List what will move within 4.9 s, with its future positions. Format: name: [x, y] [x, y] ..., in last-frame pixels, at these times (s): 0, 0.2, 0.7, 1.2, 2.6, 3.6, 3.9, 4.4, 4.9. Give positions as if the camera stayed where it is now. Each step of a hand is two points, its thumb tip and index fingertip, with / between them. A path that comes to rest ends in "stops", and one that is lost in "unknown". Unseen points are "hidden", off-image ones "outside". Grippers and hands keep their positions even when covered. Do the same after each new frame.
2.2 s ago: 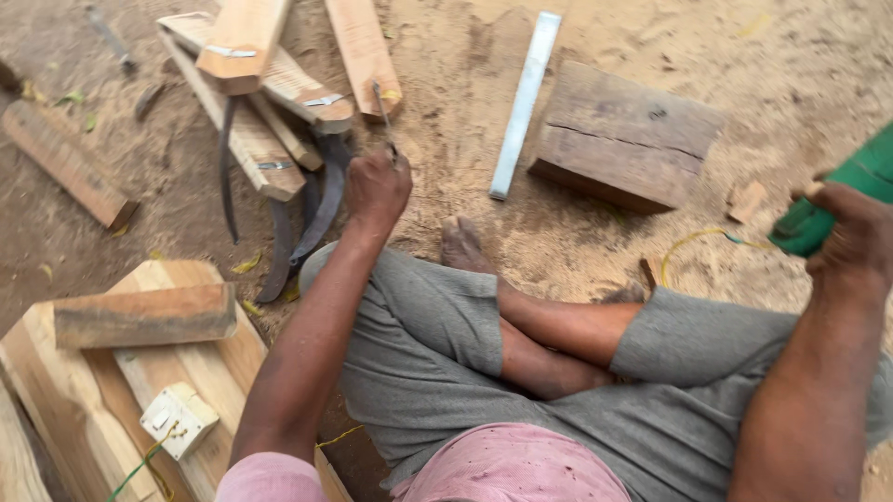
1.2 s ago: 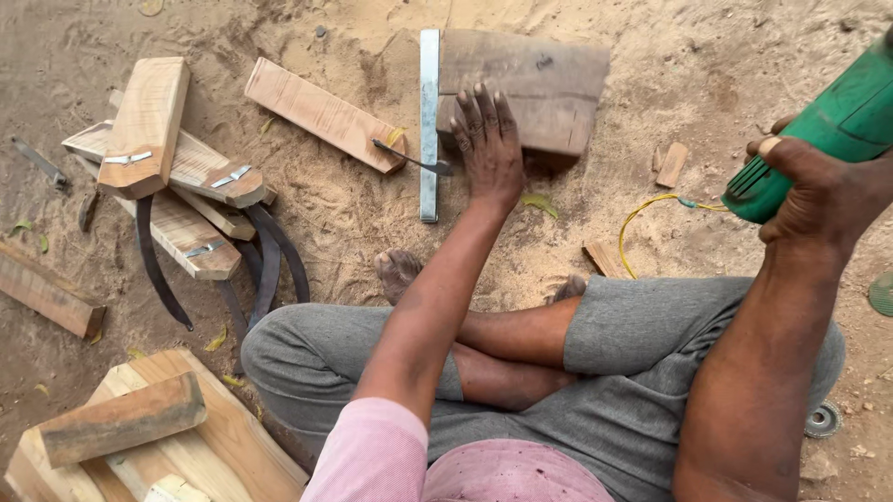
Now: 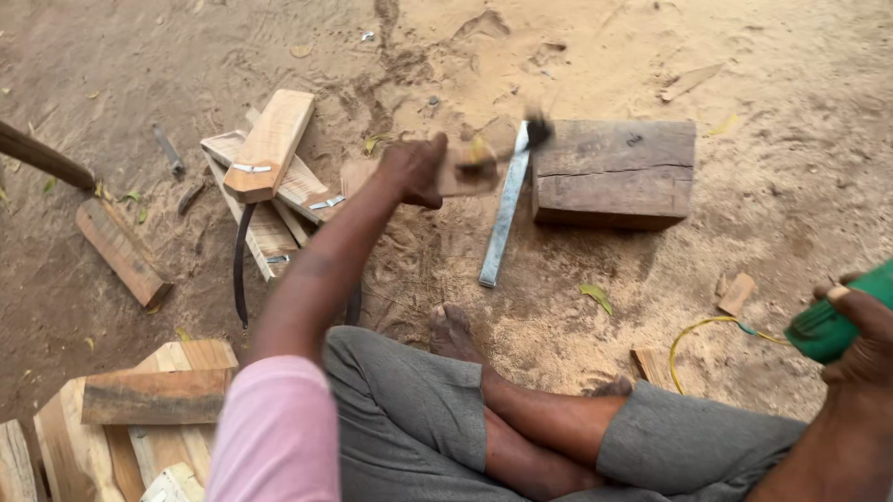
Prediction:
green angle grinder: [865, 304] [884, 294] outside [847, 251] [681, 255] [660, 255] [672, 249] [659, 241] [654, 253]
wooden board with curved blade: [433, 174] [455, 170] [514, 334] [508, 336] [552, 299] [554, 310] stops
left hand: [435, 202]/[437, 160] [479, 178]/[440, 128] [487, 297]/[512, 269] [534, 368]/[530, 345] [547, 325]/[536, 286] [548, 333]/[534, 288] [551, 336]/[532, 291] stops
right hand: [816, 298]/[831, 285] [815, 303]/[843, 291] [813, 307]/[858, 296] [764, 308]/[800, 279] [685, 330]/[701, 293] [666, 321]/[686, 284] [667, 317]/[688, 285] [655, 318]/[677, 284] [658, 320]/[681, 284]

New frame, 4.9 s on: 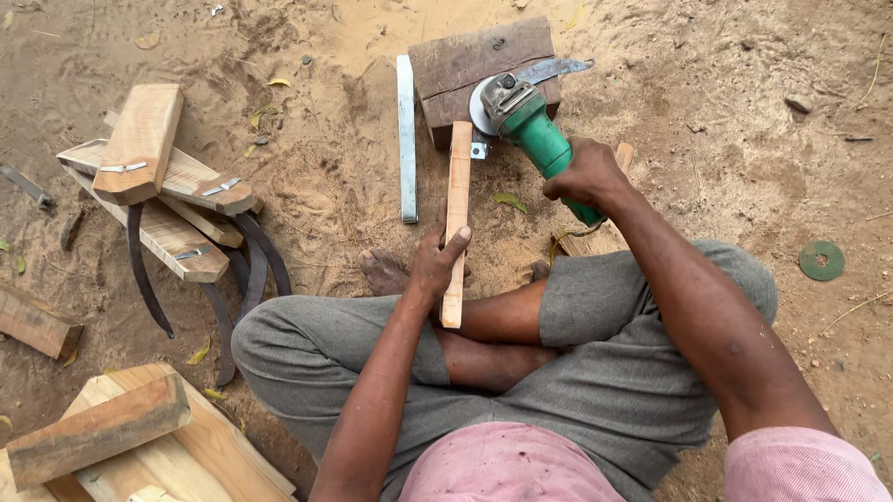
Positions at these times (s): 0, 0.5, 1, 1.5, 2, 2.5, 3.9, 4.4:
green angle grinder: [532, 130] [535, 115] [536, 133] [544, 104] [522, 112] [556, 92] [567, 87] [537, 107]
left hand: [467, 231]/[442, 202] [463, 232]/[456, 230] [463, 236]/[463, 241] [471, 240]/[448, 220] [489, 250]/[448, 211] [493, 249]/[446, 208] [492, 244]/[449, 203] [492, 241]/[449, 203]
right hand: [551, 187]/[562, 152] [543, 188]/[559, 164] [552, 194]/[563, 166] [548, 172]/[566, 134] [537, 177]/[551, 134] [558, 148]/[582, 110] [559, 151]/[583, 108] [550, 170]/[561, 126]

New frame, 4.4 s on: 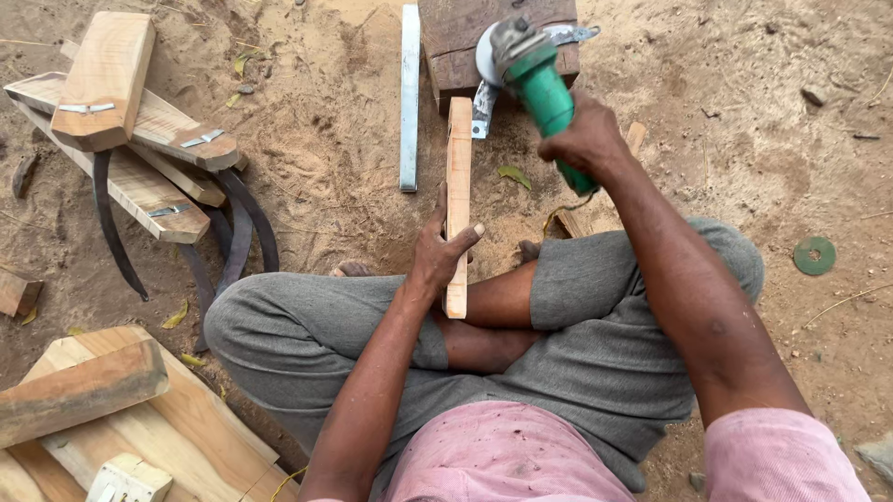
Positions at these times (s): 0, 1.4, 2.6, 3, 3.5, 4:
green angle grinder: [539, 86] [537, 119] [553, 98] [600, 70] stops
wooden board with curved blade: [458, 181] [453, 194] [465, 218] [470, 213] [473, 217] [475, 209]
left hand: [484, 229]/[438, 184] [473, 229]/[449, 209] [494, 255]/[449, 218] [500, 256]/[452, 219] [505, 257]/[454, 220] [509, 257]/[452, 217]
right hand: [547, 156]/[562, 109] [554, 182]/[566, 130] [553, 164]/[578, 109] [578, 138]/[616, 93] [573, 145]/[606, 89] [575, 137]/[612, 84]

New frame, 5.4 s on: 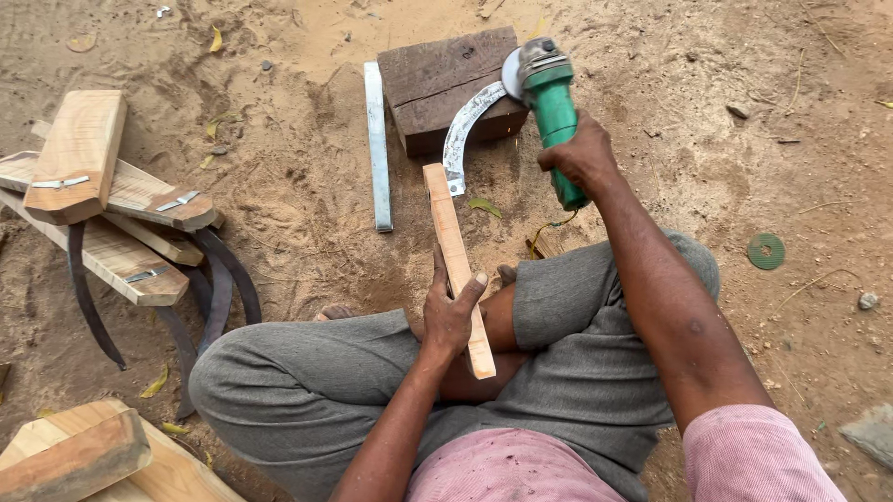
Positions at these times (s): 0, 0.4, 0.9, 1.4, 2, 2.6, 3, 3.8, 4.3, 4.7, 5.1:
green angle grinder: [550, 105] [542, 109] [510, 137] [507, 136] [531, 102] [547, 100] [498, 125] [552, 101] [534, 100] [522, 106] [513, 110]
wooden board with curved blade: [452, 245] [454, 241] [431, 225] [424, 230] [422, 244] [425, 244] [437, 245] [441, 247] [437, 245] [431, 244] [430, 239]
left hand: [485, 276]/[433, 242] [485, 274]/[433, 241] [455, 258]/[434, 246] [444, 258]/[433, 253] [448, 273]/[418, 243] [453, 276]/[420, 248] [465, 283]/[421, 245] [475, 289]/[416, 250] [472, 287]/[414, 246] [466, 281]/[412, 242] [460, 278]/[412, 240]
right hand: [544, 163]/[570, 118] [541, 167]/[565, 116] [531, 190]/[535, 133] [524, 198]/[526, 134] [526, 161]/[546, 114] [538, 160]/[561, 113] [513, 191]/[520, 133] [543, 160]/[568, 110] [529, 159]/[554, 106] [527, 166]/[545, 118] [525, 169]/[544, 134]

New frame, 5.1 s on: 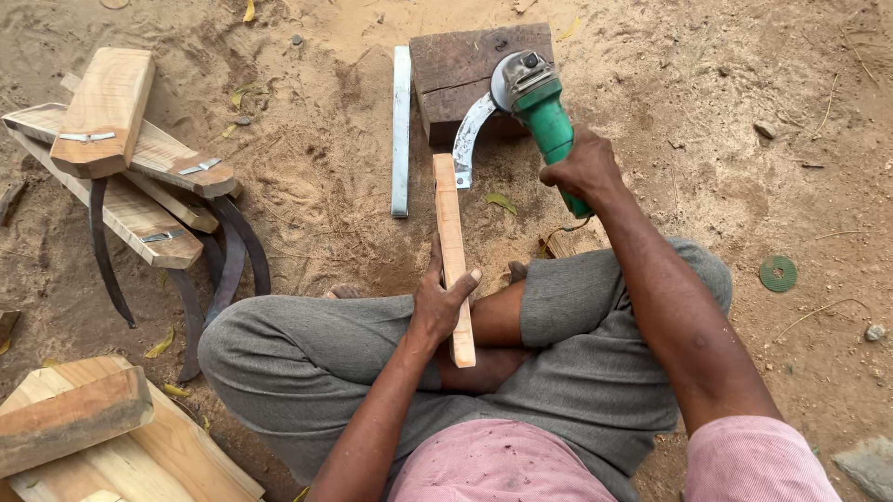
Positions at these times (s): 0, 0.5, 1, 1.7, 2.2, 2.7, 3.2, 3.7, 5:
green angle grinder: [544, 117] [522, 154] [538, 132] [571, 121] [574, 126] [635, 88] [574, 123] [552, 130] [560, 152]
wooden board with curved blade: [451, 236] [446, 230] [448, 239] [453, 252] [451, 265] [417, 183] [425, 164] [435, 164] [435, 158]
left hand: [477, 276]/[432, 235] [467, 265]/[440, 241] [469, 269]/[461, 267] [478, 281]/[455, 263] [475, 292]/[468, 298] [469, 192]/[449, 180] [364, 158]/[381, 172] [395, 168]/[389, 173] [393, 159]/[387, 167]
right hand: [551, 176]/[572, 144] [547, 212]/[549, 170] [544, 196]/[556, 159] [559, 183]/[582, 153] [563, 186]/[583, 166] [601, 155]/[626, 134] [558, 184]/[581, 154] [545, 193]/[564, 160] [562, 210]/[584, 182]

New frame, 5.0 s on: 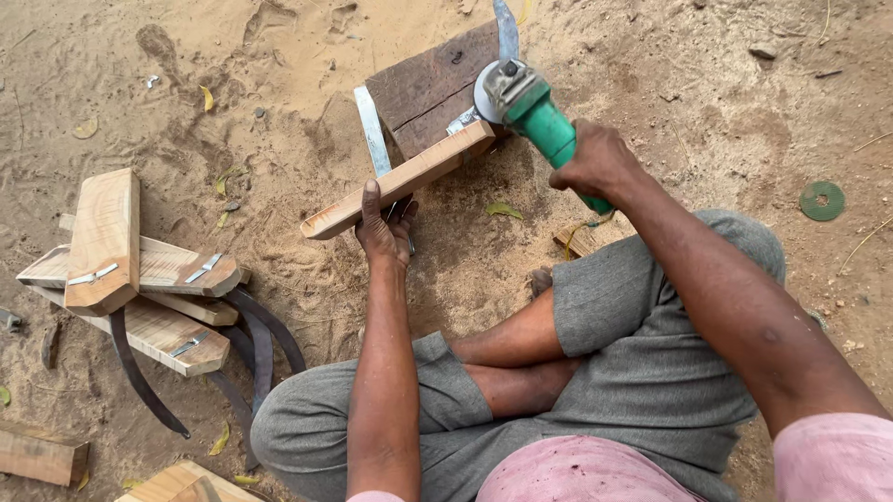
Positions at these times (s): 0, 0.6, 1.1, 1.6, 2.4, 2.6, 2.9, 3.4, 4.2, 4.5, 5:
green angle grinder: [539, 120] [514, 111] [529, 108] [537, 105] [536, 90] [527, 107] [517, 139] [536, 93] [518, 139] [527, 99] [518, 68]
wooden board with curved blade: [417, 170] [418, 175] [415, 177] [417, 170] [417, 175] [409, 179] [386, 205] [384, 207] [376, 206] stops
left hand: [374, 190]/[377, 194] [375, 194]/[381, 197] [371, 195]/[376, 197] [373, 189]/[376, 192] [383, 177]/[384, 187] [383, 166]/[370, 184] [361, 193]/[354, 206] [362, 196]/[353, 204] [363, 196]/[317, 214] [360, 194]/[316, 210] [358, 197]/[312, 208]
right hand: [561, 179]/[576, 141] [538, 173]/[549, 136] [551, 165]/[569, 128] [555, 174]/[575, 141] [555, 160]/[575, 123] [548, 169]/[566, 131] [547, 200]/[558, 162] [559, 159]/[573, 122] [551, 200]/[558, 165] [554, 163]/[567, 126] [544, 128]/[564, 93]

